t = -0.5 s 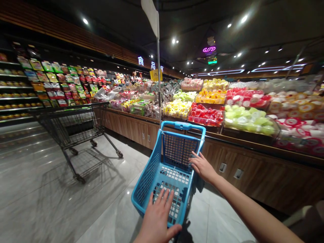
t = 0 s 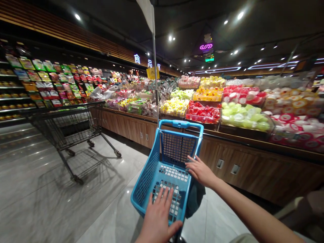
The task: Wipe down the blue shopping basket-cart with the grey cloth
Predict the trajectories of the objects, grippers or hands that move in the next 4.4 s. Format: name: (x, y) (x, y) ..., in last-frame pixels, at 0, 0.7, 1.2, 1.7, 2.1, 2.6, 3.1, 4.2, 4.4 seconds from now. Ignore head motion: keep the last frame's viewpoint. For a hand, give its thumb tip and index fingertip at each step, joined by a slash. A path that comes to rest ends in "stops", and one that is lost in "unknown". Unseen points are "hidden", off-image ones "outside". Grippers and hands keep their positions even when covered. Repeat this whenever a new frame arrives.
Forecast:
grey cloth: (196, 194) (199, 172) (197, 200) (194, 172) (198, 200) (194, 168) (199, 212) (198, 222) (200, 215)
left hand: (182, 225)/(172, 190) (176, 218)/(171, 194) (175, 225)/(175, 195) (178, 222)/(174, 202) (179, 222)/(174, 205) (182, 227)/(177, 208) (182, 224)/(176, 204) (180, 219)/(176, 191) (169, 219)/(167, 193)
right hand: (189, 171)/(186, 169) (190, 153)/(188, 154) (189, 177)/(185, 177) (189, 157)/(187, 158) (188, 177)/(185, 177) (190, 160)/(187, 161) (189, 189)/(185, 188) (191, 198)/(185, 195) (191, 198)/(186, 194)

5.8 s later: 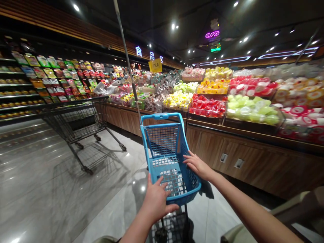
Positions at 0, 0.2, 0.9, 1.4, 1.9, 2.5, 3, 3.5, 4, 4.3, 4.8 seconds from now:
blue shopping basket-cart: (168, 162) (167, 162) (171, 162) (171, 162) (174, 165) (173, 165) (174, 166) (175, 166) (176, 167) (177, 164) (173, 160)
grey cloth: (206, 186) (200, 195) (199, 172) (198, 176) (206, 204) (195, 164) (191, 181) (205, 177) (198, 197) (209, 189) (195, 164)
left hand: (180, 208)/(173, 195) (176, 207)/(170, 196) (179, 215)/(173, 198) (177, 213)/(170, 199) (177, 224)/(171, 206) (176, 222)/(171, 206) (175, 225)/(169, 208) (176, 228)/(171, 209) (175, 226)/(169, 210) (179, 226)/(172, 209) (178, 207)/(171, 199)
right hand: (187, 165)/(183, 163) (187, 179)/(182, 168) (185, 160)/(183, 161) (192, 168)/(186, 167) (195, 179)/(187, 180) (187, 159)/(184, 154) (195, 188)/(189, 186) (192, 168)/(192, 171) (197, 199)/(195, 200) (196, 179)/(197, 181) (187, 158)/(188, 162)

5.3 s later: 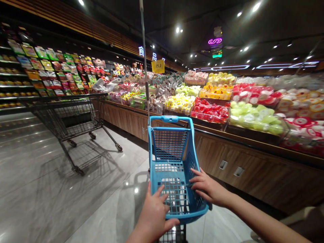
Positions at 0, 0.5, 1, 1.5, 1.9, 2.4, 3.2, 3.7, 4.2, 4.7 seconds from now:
grey cloth: (205, 198) (197, 177) (204, 205) (200, 225) (218, 213) (215, 206) (219, 219) (209, 233) (222, 203) (210, 238)
left hand: (179, 224)/(171, 212) (178, 216)/(170, 207) (180, 216)/(171, 207) (181, 218)/(173, 209) (208, 241)/(193, 208) (173, 201)/(176, 177) (182, 207)/(179, 191) (179, 192)/(180, 181) (181, 193)/(183, 184) (177, 194)/(180, 187)
right hand: (197, 193)/(192, 192) (190, 171)/(188, 173) (197, 192)/(193, 192) (194, 209)/(190, 204) (213, 194)/(207, 192) (214, 187)/(208, 184) (214, 198)/(208, 192) (204, 218)/(197, 207) (219, 195)/(213, 190) (206, 222)/(200, 211)

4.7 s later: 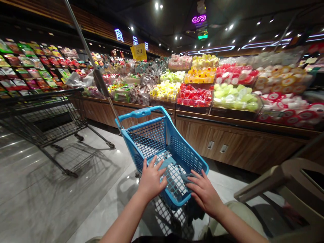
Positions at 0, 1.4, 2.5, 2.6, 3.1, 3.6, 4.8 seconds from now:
grey cloth: (195, 206) (207, 181) (205, 182) (200, 183) (207, 193) (203, 184) (209, 178)
left hand: (165, 177)/(168, 171) (171, 174)/(172, 167) (171, 173)/(173, 166) (170, 172)/(172, 166) (172, 173)/(173, 166) (178, 173)/(177, 164) (163, 162)/(159, 153)
right hand: (192, 195)/(186, 187) (204, 172)/(200, 170) (203, 178)/(197, 175) (200, 184)/(193, 180) (202, 180)/(198, 175) (201, 185)/(195, 181) (208, 164)/(202, 161)

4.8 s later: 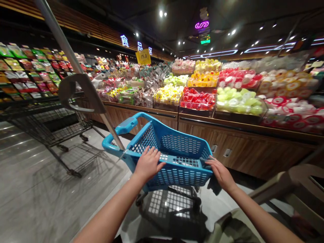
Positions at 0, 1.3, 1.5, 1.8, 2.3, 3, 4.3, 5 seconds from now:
blue shopping basket-cart: (165, 157) (155, 165) (155, 165) (157, 167) (161, 167) (157, 167) stops
grey cloth: (213, 182) (205, 185) (203, 186) (201, 193) (200, 188) (201, 183) (202, 186) (184, 180)
left hand: (167, 164)/(163, 155) (156, 172)/(152, 168) (155, 171)/(150, 169) (154, 175)/(148, 171) (160, 175)/(153, 173) (163, 173)/(157, 170) (159, 172)/(152, 172) (158, 172)/(151, 172)
right hand: (212, 167)/(205, 164) (200, 178)/(196, 166) (199, 180)/(196, 169) (203, 188)/(202, 173) (180, 184)/(175, 172) (184, 179)/(179, 169) (200, 178)/(196, 169) (186, 178)/(178, 170)

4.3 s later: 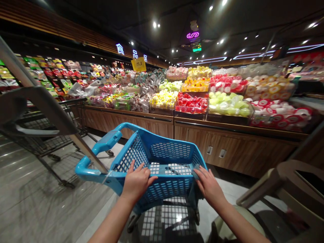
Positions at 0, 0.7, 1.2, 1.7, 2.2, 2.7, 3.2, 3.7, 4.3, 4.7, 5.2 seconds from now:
grey cloth: (198, 187) (181, 182) (193, 185) (183, 186) (191, 185) (186, 179) (197, 189) (195, 192) (182, 180) (186, 193) (185, 177)
left hand: (156, 175)/(150, 176) (155, 174)/(149, 176) (156, 173)/(150, 176) (155, 173)/(149, 175) (156, 173)/(150, 176) (157, 172)/(150, 174) (155, 175)/(148, 176) (141, 174)/(139, 177) (146, 176)/(143, 179) (147, 180)/(144, 181) (151, 175)/(148, 177)
right hand: (196, 179)/(192, 171) (183, 180)/(174, 172) (191, 178)/(186, 169) (183, 175)/(180, 168) (190, 173)/(187, 167) (171, 176)/(168, 167) (194, 177)/(190, 169) (194, 177)/(192, 170) (172, 181)/(166, 171) (188, 182)/(182, 174) (177, 180)/(170, 170)

